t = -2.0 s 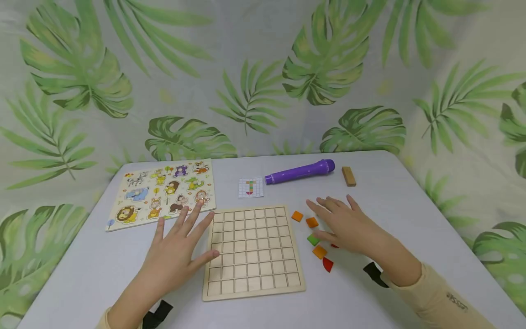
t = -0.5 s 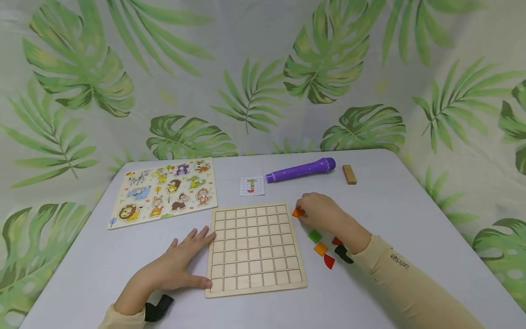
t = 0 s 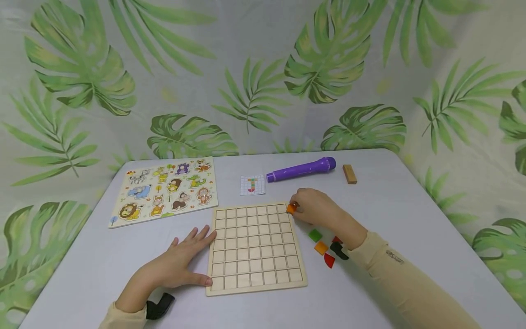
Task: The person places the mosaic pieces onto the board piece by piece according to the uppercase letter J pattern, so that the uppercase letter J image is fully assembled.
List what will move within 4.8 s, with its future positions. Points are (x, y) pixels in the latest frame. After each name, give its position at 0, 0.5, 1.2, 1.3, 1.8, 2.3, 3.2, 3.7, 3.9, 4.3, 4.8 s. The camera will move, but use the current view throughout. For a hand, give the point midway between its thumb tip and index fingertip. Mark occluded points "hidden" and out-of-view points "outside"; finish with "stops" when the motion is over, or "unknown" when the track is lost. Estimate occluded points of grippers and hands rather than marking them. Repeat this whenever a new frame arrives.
orange square mosaic tile: (292, 208) (275, 210) (249, 217) (246, 219) (244, 220) stops
right hand: (296, 210) (279, 210) (253, 216) (251, 218) (248, 220) stops

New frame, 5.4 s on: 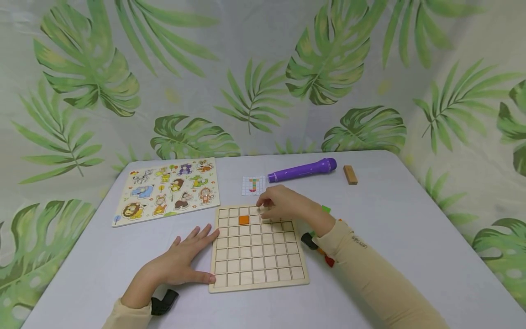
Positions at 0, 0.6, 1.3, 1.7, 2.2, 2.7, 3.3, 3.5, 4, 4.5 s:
orange square mosaic tile: (314, 219) (314, 219) (314, 219) (314, 219) (314, 219) (314, 219) (313, 218) (310, 216) (300, 211) (285, 210)
right hand: (263, 212) (291, 202) (315, 203) (322, 208) (317, 216) (316, 219) (315, 218) (313, 217) (302, 212) (286, 211)

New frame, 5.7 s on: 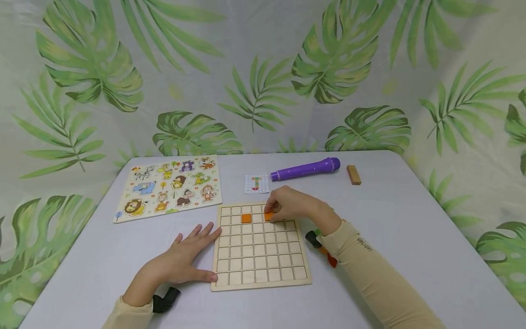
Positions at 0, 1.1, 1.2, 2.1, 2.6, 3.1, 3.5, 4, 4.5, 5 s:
right hand: (271, 217) (270, 218) (269, 218) (285, 214) (308, 210) (327, 210) (332, 211) (331, 211) (328, 210) (323, 208)

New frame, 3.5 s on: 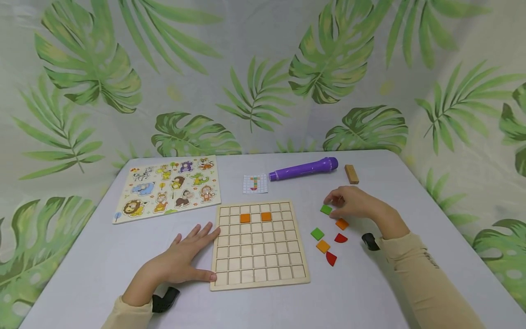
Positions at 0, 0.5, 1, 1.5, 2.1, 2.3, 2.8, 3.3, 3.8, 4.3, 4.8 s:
green square mosaic tile: (326, 210) (326, 209) (323, 208) (318, 206) (308, 203) (303, 202) (290, 203) (275, 207) (263, 213) (257, 216) (255, 217)
right hand: (330, 210) (329, 211) (327, 210) (321, 207) (312, 204) (307, 202) (294, 203) (279, 207) (268, 213) (261, 216) (260, 219)

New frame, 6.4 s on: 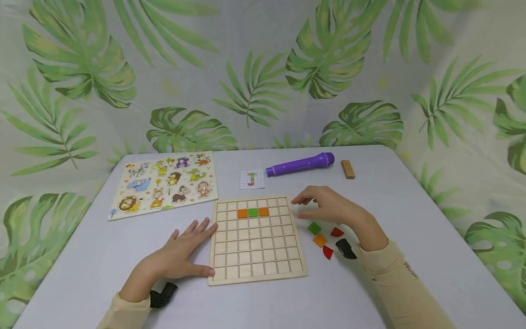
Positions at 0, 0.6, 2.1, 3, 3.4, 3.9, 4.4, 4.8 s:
orange square mosaic tile: (338, 218) (338, 218) (339, 219) (339, 218) (339, 217) (338, 206) (315, 198) (293, 200)
right hand: (298, 208) (334, 215) (338, 219) (338, 219) (338, 217) (338, 208) (316, 201) (294, 202)

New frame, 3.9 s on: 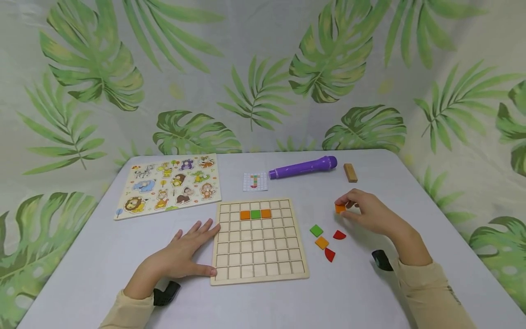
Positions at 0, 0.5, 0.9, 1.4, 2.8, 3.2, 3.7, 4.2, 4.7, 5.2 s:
orange square mosaic tile: (340, 208) (317, 201) (296, 202) (271, 215) (256, 223) stops
right hand: (341, 211) (318, 203) (296, 205) (272, 217) (258, 225) (258, 224) (258, 225) (273, 216) (308, 221) (320, 229)

